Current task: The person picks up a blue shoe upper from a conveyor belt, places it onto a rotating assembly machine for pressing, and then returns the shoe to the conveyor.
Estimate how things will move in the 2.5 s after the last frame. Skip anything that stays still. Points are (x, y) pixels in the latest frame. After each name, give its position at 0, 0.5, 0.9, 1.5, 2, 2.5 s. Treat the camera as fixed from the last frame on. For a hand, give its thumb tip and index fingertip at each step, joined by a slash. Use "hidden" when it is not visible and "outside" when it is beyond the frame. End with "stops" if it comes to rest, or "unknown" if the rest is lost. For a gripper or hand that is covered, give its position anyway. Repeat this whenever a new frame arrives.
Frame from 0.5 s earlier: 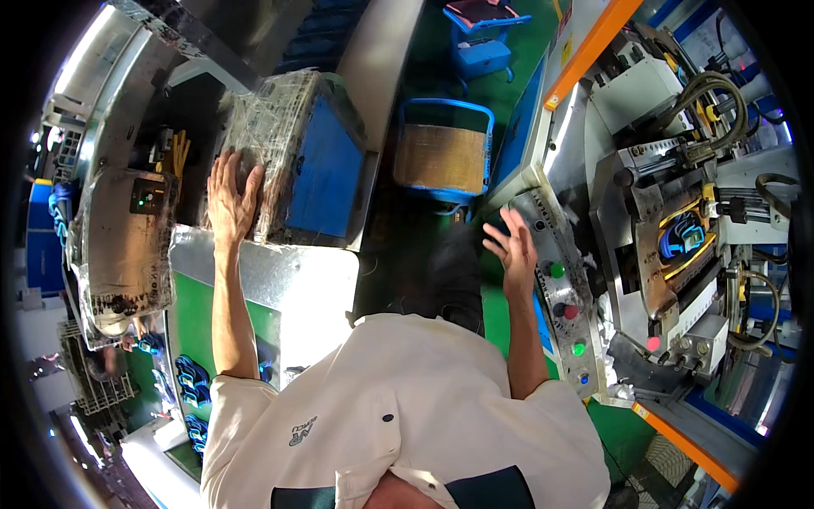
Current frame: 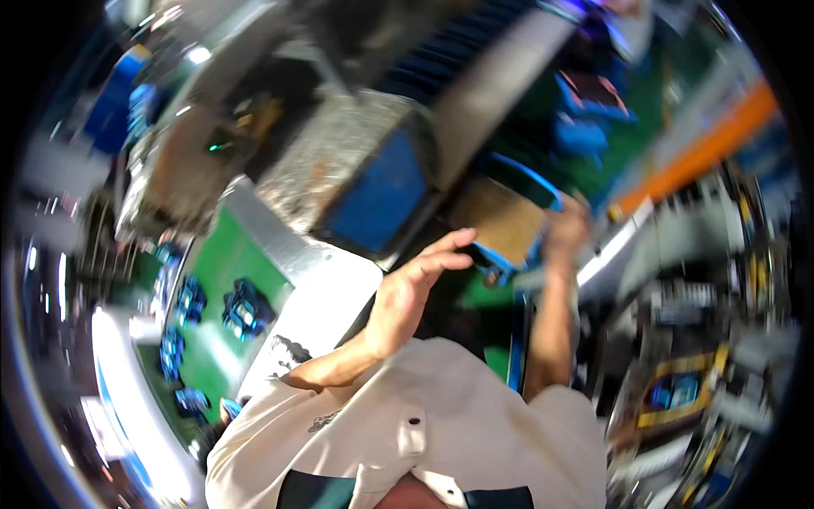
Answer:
black and blue sneaker: (141, 109) (141, 109) (141, 109) (149, 111) (195, 47) (507, 215)
left hand: (412, 287)/(461, 250) (368, 200)/(357, 154) (348, 187)/(333, 154) (338, 190)/(332, 165) (273, 160)/(288, 127) (473, 226)/(508, 195)
right hand: (547, 215)/(553, 202) (413, 238)/(393, 165) (177, 109)/(157, 100) (168, 108)/(143, 98) (223, 23)/(237, 19) (478, 376)/(594, 297)

